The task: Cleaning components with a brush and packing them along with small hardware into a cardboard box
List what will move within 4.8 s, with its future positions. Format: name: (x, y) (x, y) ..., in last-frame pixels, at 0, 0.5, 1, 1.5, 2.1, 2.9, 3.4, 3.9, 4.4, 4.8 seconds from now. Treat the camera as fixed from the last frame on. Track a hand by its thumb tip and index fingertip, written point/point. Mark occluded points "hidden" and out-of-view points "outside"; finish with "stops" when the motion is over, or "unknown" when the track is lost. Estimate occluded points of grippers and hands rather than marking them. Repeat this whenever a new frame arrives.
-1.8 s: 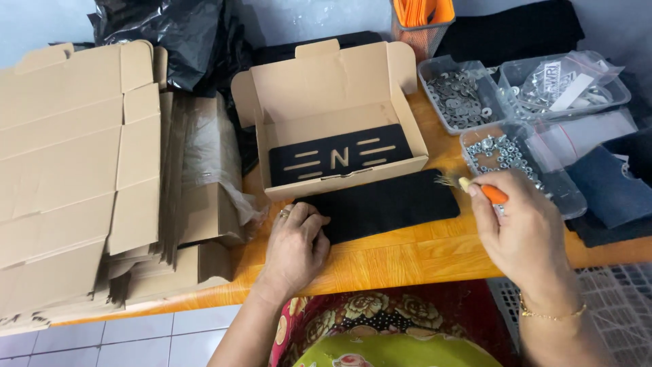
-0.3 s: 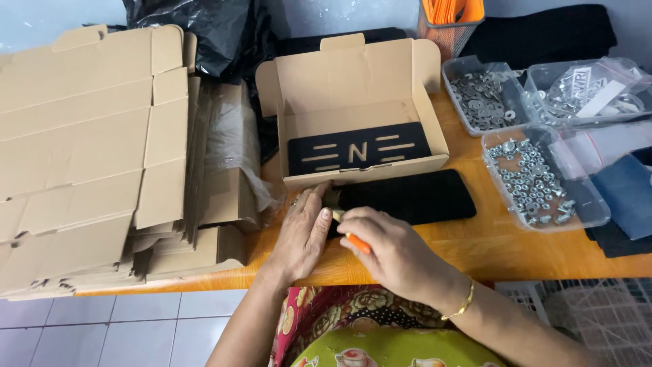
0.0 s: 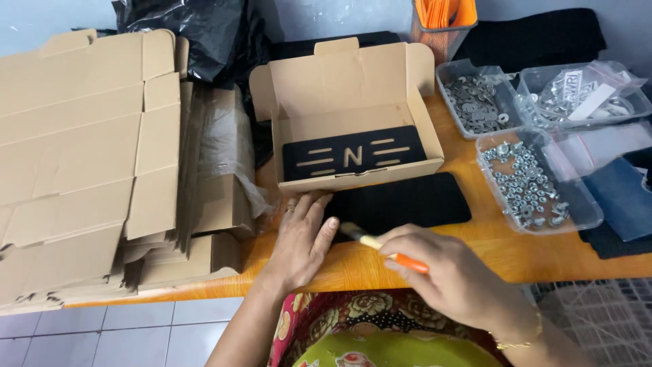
small paintbrush with orange-tipped handle: (377, 246) (469, 221) (471, 209) (483, 198) (471, 195) (464, 190) stops
black foam pad: (389, 206) (384, 206) (385, 205) (389, 204) (391, 232) (413, 226) (415, 167) (357, 124) (352, 162) (352, 162)
left hand: (335, 220)/(333, 196) (330, 240)/(337, 206) (330, 239)/(338, 206) (329, 235)/(340, 210) (318, 235)/(336, 210) (302, 226)/(325, 202) (285, 160)/(314, 143) (290, 132)/(293, 113) (303, 181)/(302, 178) (324, 184)/(301, 159)
right hand: (394, 268)/(381, 251) (480, 237)/(476, 225) (477, 229)/(476, 213) (485, 219)/(483, 201) (472, 231)/(471, 230) (529, 282)/(514, 200) (499, 179)/(496, 166) (423, 121)/(412, 111) (410, 167)/(407, 164) (405, 172)/(403, 157)

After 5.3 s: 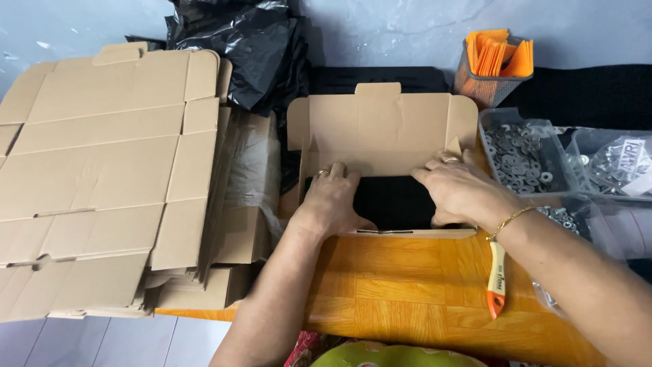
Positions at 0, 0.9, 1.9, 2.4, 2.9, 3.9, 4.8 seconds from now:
left hand: (372, 230)/(357, 178) (382, 194)/(355, 184) (353, 207)/(338, 192) (351, 213)/(336, 193) (357, 230)/(339, 191) (347, 218)/(360, 194) (403, 263)/(384, 208)
right hand: (433, 221)/(414, 175) (414, 200)/(428, 192) (412, 207)/(431, 189) (420, 215)/(433, 193) (428, 229)/(434, 196) (416, 224)/(412, 217) (418, 222)/(424, 220)

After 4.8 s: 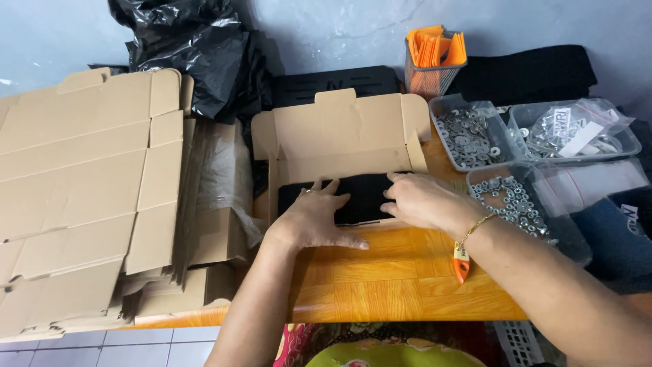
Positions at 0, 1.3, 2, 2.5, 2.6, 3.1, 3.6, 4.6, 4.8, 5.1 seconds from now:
black foam pad: (352, 198) (314, 181) stops
small silver bolt: hidden hidden hidden hidden (505, 117) (391, 177) (377, 166) (377, 163) (385, 173) (392, 177)
flat metal washer: hidden hidden hidden hidden hidden hidden hidden hidden (447, 153) (394, 170)
left hand: (370, 243)/(350, 198) (397, 157)/(398, 151) (374, 159)/(376, 158) (372, 158)/(373, 158) (370, 156)/(374, 159) (390, 177)/(393, 172) (376, 167)/(375, 160) (372, 168)/(373, 159) (378, 174)/(384, 168) (388, 180)/(391, 166)
right hand: (384, 207)/(391, 206) (548, 145)/(548, 149) (535, 135)/(519, 130) (528, 115)/(532, 114) (509, 123)/(506, 115) (393, 183)/(387, 172) (487, 166)/(495, 161) (487, 147)/(475, 145) (452, 158)/(446, 148) (399, 170)/(397, 166)

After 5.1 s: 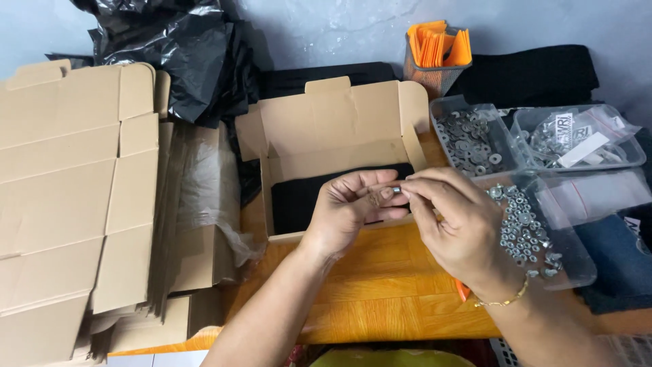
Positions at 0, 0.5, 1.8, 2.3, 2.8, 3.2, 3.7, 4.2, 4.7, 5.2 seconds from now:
flat metal washer: (401, 188) (394, 182) (404, 197) (393, 191) (387, 187) (391, 190) (391, 190) (392, 192) (394, 193) (397, 195)
left hand: (391, 193)/(394, 178) (387, 185)/(391, 173) (394, 194)/(404, 199) (388, 189)/(397, 190) (382, 184)/(388, 186) (386, 186)/(392, 189) (385, 185)/(392, 189) (385, 187)/(393, 191) (387, 186)/(393, 192) (391, 189)/(397, 197)
right hand: (407, 187)/(406, 184) (400, 192)/(390, 190) (404, 196)/(400, 188) (506, 245)/(495, 216) (520, 237)/(512, 226) (525, 225)/(516, 218) (488, 233)/(484, 207) (507, 228)/(500, 218) (493, 234)/(483, 226) (476, 226)/(479, 209)

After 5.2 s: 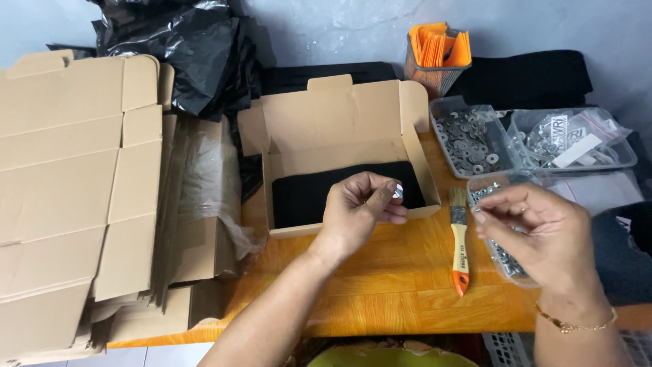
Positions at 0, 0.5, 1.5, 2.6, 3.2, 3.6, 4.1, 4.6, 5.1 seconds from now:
small silver bolt: (396, 191) (367, 174) (368, 173) (373, 178) (374, 180) (374, 180) (373, 180) (374, 179) (373, 169)
flat metal washer: (398, 191) hidden hidden (374, 178) (375, 180) (375, 180) (373, 180) (375, 178) (380, 174)
small silver nut: (476, 209) (367, 176) (371, 174) (378, 179) (378, 182) (378, 182) (377, 181) (378, 181) (376, 170)
left hand: (393, 185)/(398, 192) (368, 168)/(375, 172) (368, 169)/(374, 174) (369, 174)/(375, 179) (368, 178)/(373, 181) (369, 177)/(374, 180) (369, 176)/(373, 179) (371, 176)/(375, 180) (370, 168)/(374, 171)
right hand: (476, 222)/(479, 205) (373, 172)/(363, 172) (375, 175)/(367, 169) (373, 185)/(379, 180) (369, 191)/(375, 171) (372, 187)/(379, 171) (371, 189)/(380, 182) (374, 187)/(379, 172) (378, 171)/(390, 162)

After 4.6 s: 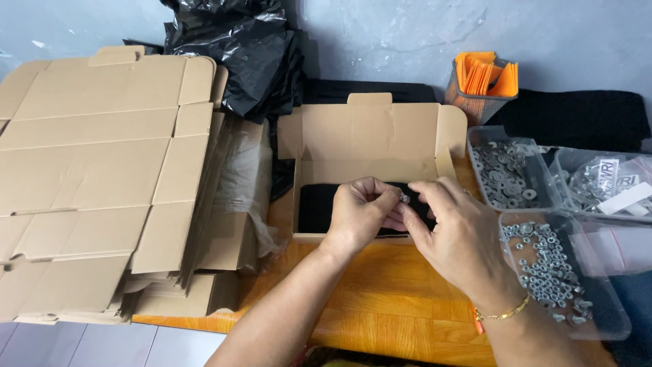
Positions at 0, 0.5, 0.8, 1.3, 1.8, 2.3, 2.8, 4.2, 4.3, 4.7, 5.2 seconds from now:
small silver bolt: (402, 197) (403, 188) (403, 189) (421, 185) (418, 188) stops
flat metal washer: (403, 197) (410, 193) (414, 190) (422, 185) (418, 188) stops
small silver nut: (406, 200) (406, 189) (407, 190) (426, 183) (424, 187) stops
left hand: (400, 193)/(403, 199) (400, 186)/(403, 189) (403, 189)/(407, 190) (420, 196)/(422, 176) (409, 188)/(417, 188) stops
right hand: (402, 205)/(410, 190) (409, 190)/(422, 182) (407, 194)/(407, 187) (429, 183)/(429, 177) (429, 185)/(428, 178) (428, 189)/(428, 182) (422, 193)/(428, 180) (420, 192)/(425, 190) (420, 190)/(426, 188) (423, 190)/(427, 188) (419, 192)/(428, 182)

